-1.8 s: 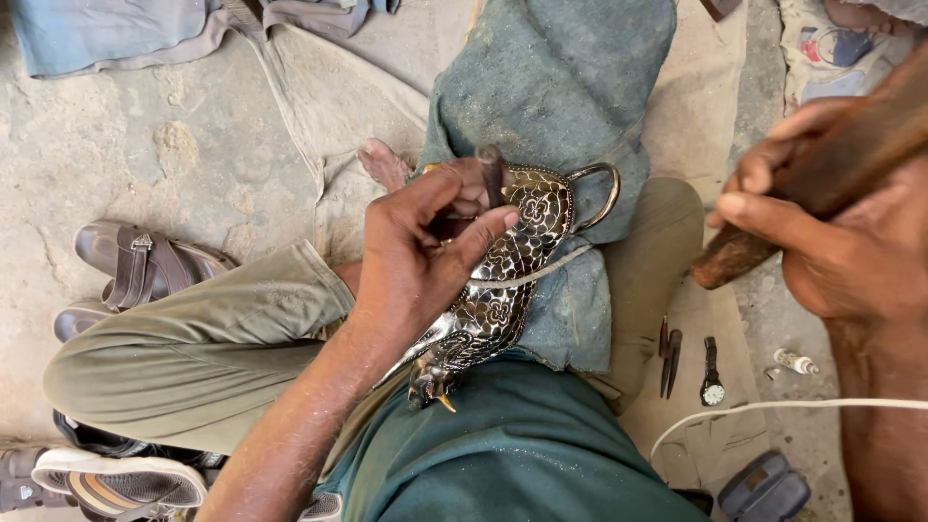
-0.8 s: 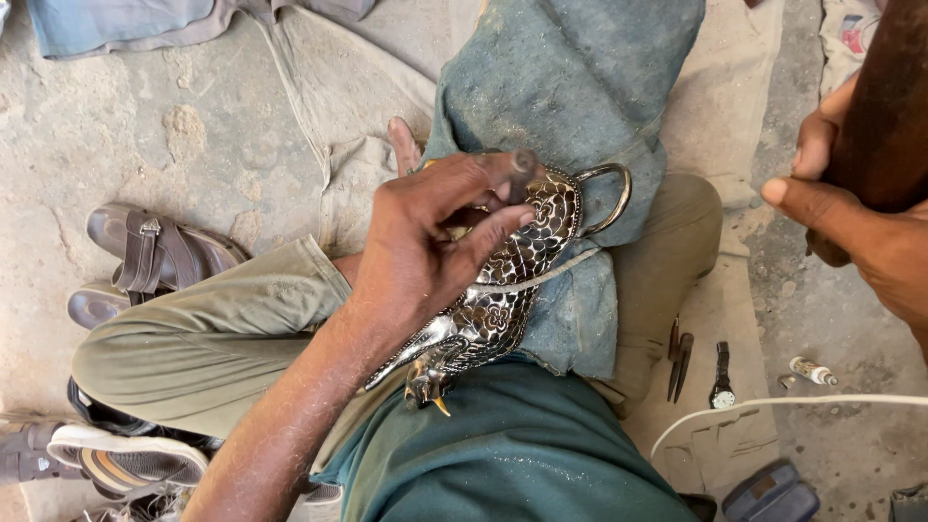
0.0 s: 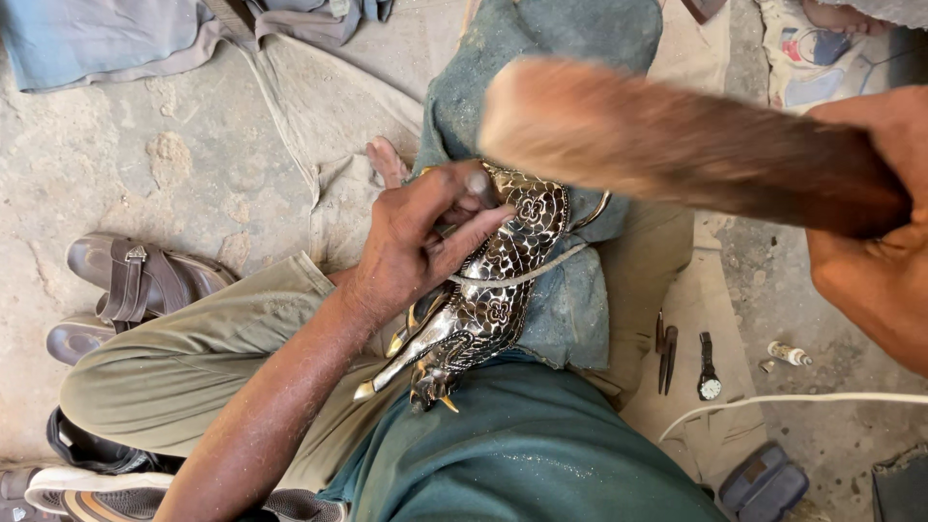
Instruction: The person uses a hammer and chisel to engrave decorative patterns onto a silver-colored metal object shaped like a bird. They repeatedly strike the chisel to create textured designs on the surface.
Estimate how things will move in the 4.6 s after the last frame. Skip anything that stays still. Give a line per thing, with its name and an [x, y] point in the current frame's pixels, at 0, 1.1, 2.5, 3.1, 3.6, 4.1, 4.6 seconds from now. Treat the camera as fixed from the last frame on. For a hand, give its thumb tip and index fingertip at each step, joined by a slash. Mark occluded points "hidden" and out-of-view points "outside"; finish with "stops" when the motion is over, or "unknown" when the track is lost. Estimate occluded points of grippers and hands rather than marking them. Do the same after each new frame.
wooden mallet stick: [689, 148] [665, 114] [671, 140] [777, 77] [762, 81] [708, 101] [652, 114]
small metal chisel: [483, 190] [496, 185] [503, 191] [481, 179] [499, 182] [492, 180] [486, 182]
left hand: [505, 218]/[486, 180] [511, 220]/[496, 171] [511, 221]/[497, 166] [507, 208]/[492, 163] [517, 218]/[501, 172] [513, 215]/[484, 198] [512, 214]/[485, 174]
right hand: [798, 202]/[786, 169] [797, 155]/[783, 93] [802, 137]/[823, 117] [808, 143]/[827, 114] [811, 133]/[818, 99] [818, 142]/[824, 100] [817, 152]/[786, 71]

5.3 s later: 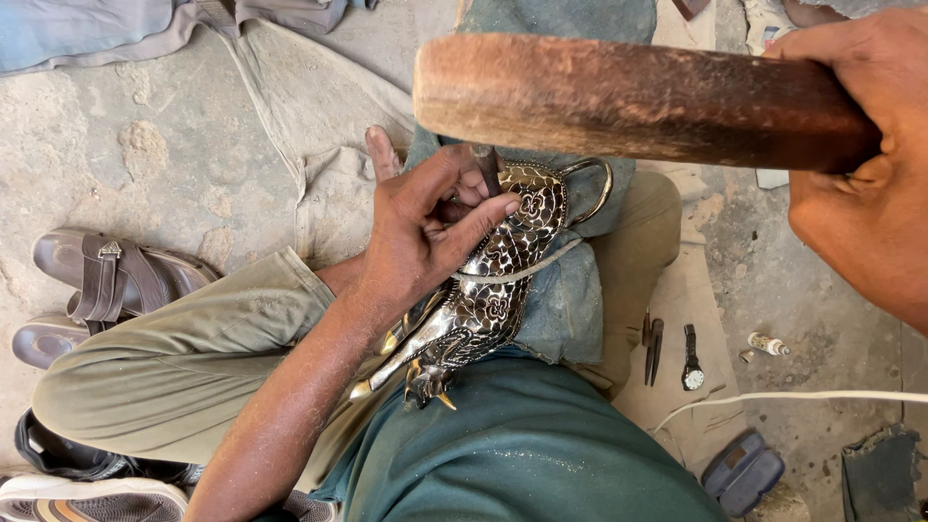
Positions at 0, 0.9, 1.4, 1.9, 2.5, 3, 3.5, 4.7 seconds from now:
wooden mallet stick: [645, 104] [630, 100] [596, 86] [693, 52] [633, 242] [753, 189] [710, 204] [760, 190]
small metal chisel: [489, 171] [490, 174] [485, 180] [484, 182] [402, 161] [561, 181] [576, 193] [585, 197]
left hand: [511, 206]/[480, 198] [513, 212]/[474, 205] [508, 214]/[482, 207] [516, 214]/[485, 212] [435, 209]/[420, 197] [548, 222]/[573, 160] [558, 230]/[591, 167] [559, 231]/[608, 175]
right hand: [810, 148]/[777, 69] [804, 131]/[758, 66] [737, 137]/[690, 87] [734, 113]/[693, 71] [593, 262]/[603, 234] [659, 278]/[680, 235] [727, 259]/[739, 224] [708, 239]/[723, 224]

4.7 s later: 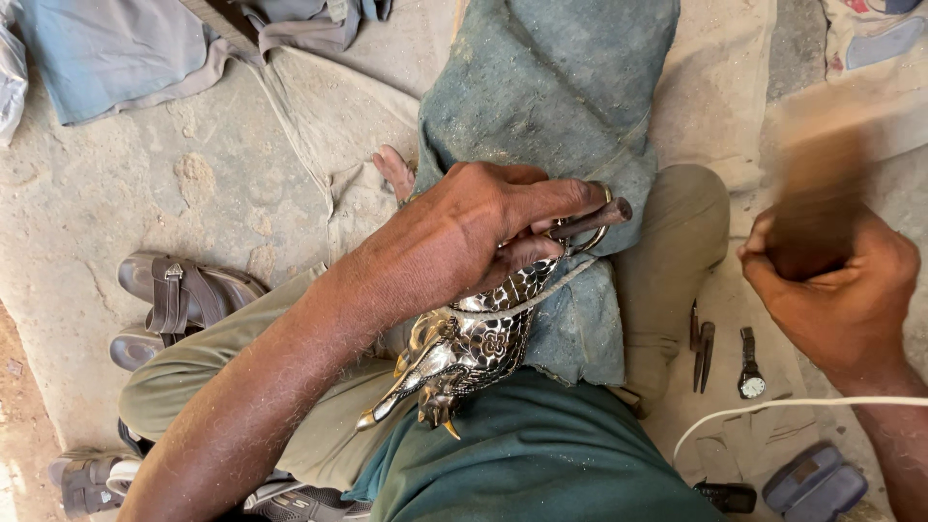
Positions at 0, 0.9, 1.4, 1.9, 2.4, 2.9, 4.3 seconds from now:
wooden mallet stick: [819, 188] [731, 215] [765, 192] [880, 202] [910, 176] [758, 226] [834, 200]
right hand: [755, 245]/[773, 229] [771, 247]/[781, 237] [766, 252]/[783, 231] [764, 238]/[779, 234] [781, 236]/[798, 230] [787, 255]/[806, 239] [771, 248]/[789, 237]

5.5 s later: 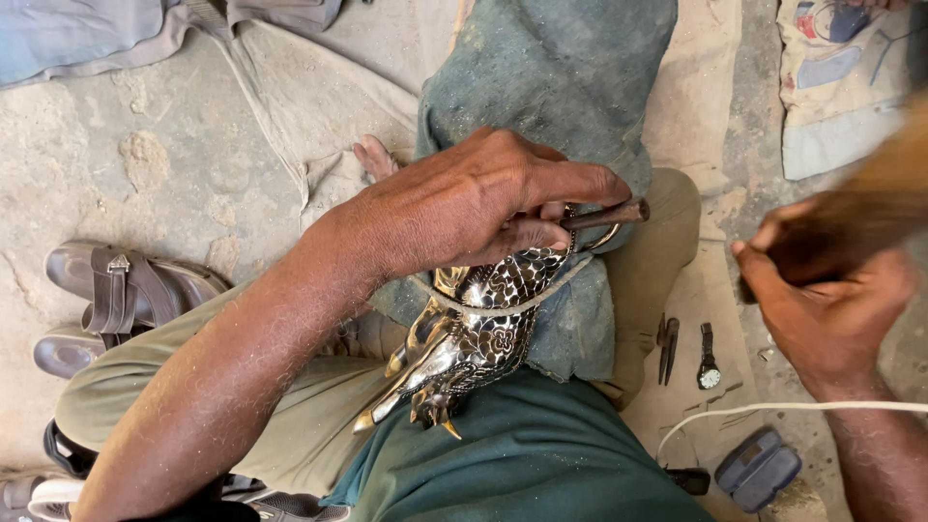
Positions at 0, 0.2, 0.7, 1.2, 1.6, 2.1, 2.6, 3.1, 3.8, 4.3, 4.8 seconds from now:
wooden mallet stick: [856, 210] [831, 200] [731, 220] [710, 165] [837, 158] [833, 160] [788, 138] [703, 183] [814, 111] [815, 109] [653, 142]
small metal chisel: [605, 216] [600, 228] [569, 171] [572, 179] [574, 178] [578, 179] [577, 173] [568, 185] [573, 166] [585, 179] [587, 185]
left hand: [562, 233]/[621, 201] [576, 240]/[628, 202] [552, 218]/[575, 153] [554, 221]/[579, 155] [553, 223]/[574, 159] [557, 221]/[586, 158] [558, 218]/[580, 155] [556, 221]/[581, 161] [554, 217]/[575, 148] [565, 225]/[592, 155] [568, 224]/[594, 161]
right hand: [748, 237]/[772, 212] [734, 237]/[768, 223] [698, 262]/[710, 219] [750, 236]/[750, 203] [749, 227]/[761, 193] [741, 222]/[752, 190] [750, 215]/[758, 184] [757, 230]/[778, 193] [730, 199]/[748, 165] [699, 192]/[716, 144] [709, 213]/[713, 177]

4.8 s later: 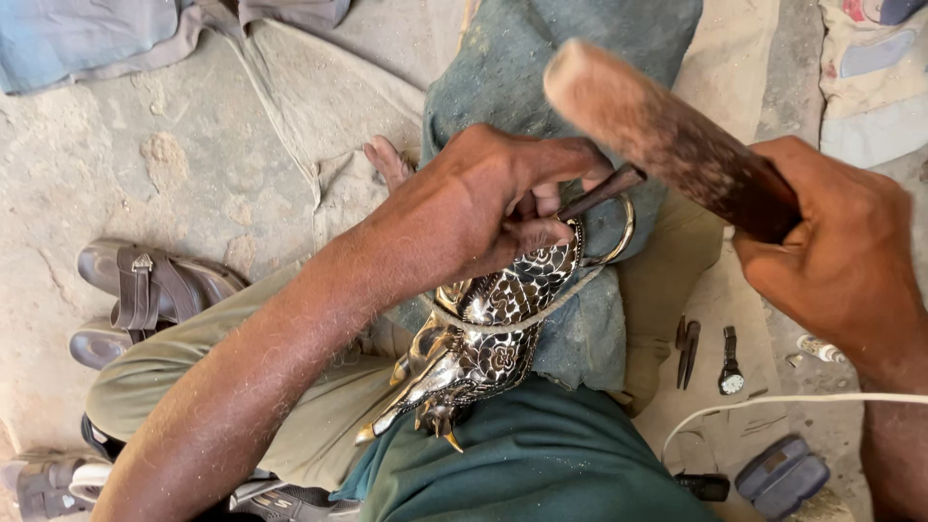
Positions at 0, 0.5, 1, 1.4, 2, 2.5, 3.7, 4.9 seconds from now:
wooden mallet stick: [674, 142] [869, 152] [812, 118] [879, 139] [747, 168] [885, 202] [906, 147] [693, 225]
small metal chisel: [600, 193] [597, 192] [604, 188] [602, 183] [602, 185] [603, 181] [605, 177] [357, 174]
left hand: [579, 233]/[608, 168] [570, 235]/[601, 169] [573, 230]/[611, 174] [582, 227]/[609, 160] [581, 225]/[610, 165] [576, 232]/[603, 167] [574, 224]/[604, 159] [394, 209]/[363, 154]
right hand: [733, 219]/[739, 181] [745, 201]/[772, 153] [759, 221]/[770, 170] [779, 232]/[806, 201] [796, 239]/[800, 197] [810, 213]/[823, 166] [800, 215]/[831, 161] [641, 260]/[658, 221]

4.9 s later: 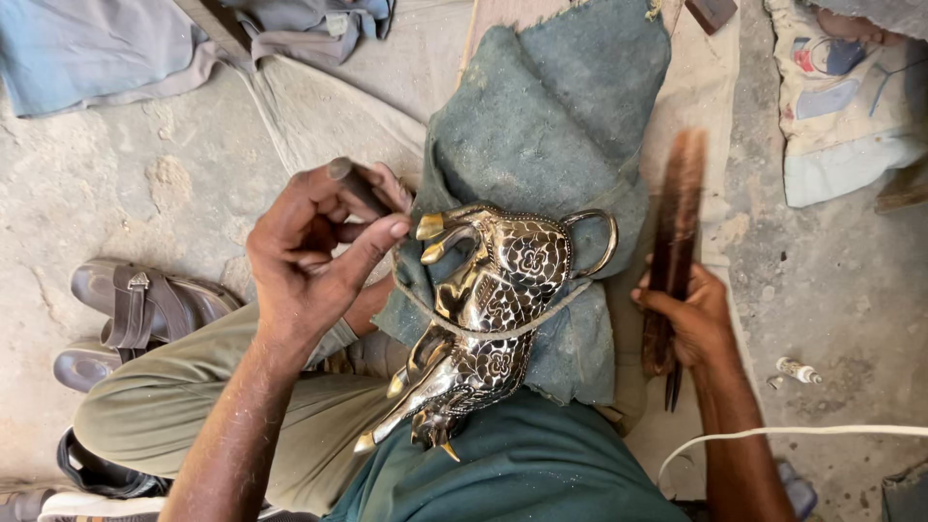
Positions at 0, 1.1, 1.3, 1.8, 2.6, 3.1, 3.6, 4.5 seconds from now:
wooden mallet stick: [673, 249] [643, 253] [642, 255] [719, 228] [757, 249] [786, 249] [655, 168] [799, 127]
small metal chisel: [362, 193] [444, 220] [451, 217] [574, 213] [524, 164] [553, 190] [562, 202] [571, 204]
left hand: [396, 226]/[369, 174] [466, 255]/[457, 213] [472, 255]/[465, 206] [558, 255]/[579, 197] [534, 220]/[528, 148] [548, 238]/[555, 180] [550, 244]/[561, 179] [558, 246]/[575, 191]
right hand: [625, 282]/[640, 246] [604, 266]/[610, 240] [604, 266]/[609, 239] [647, 297]/[668, 258] [707, 254]/[740, 224] [718, 281]/[752, 217] [738, 230]/[741, 188] [704, 193]/[720, 165]

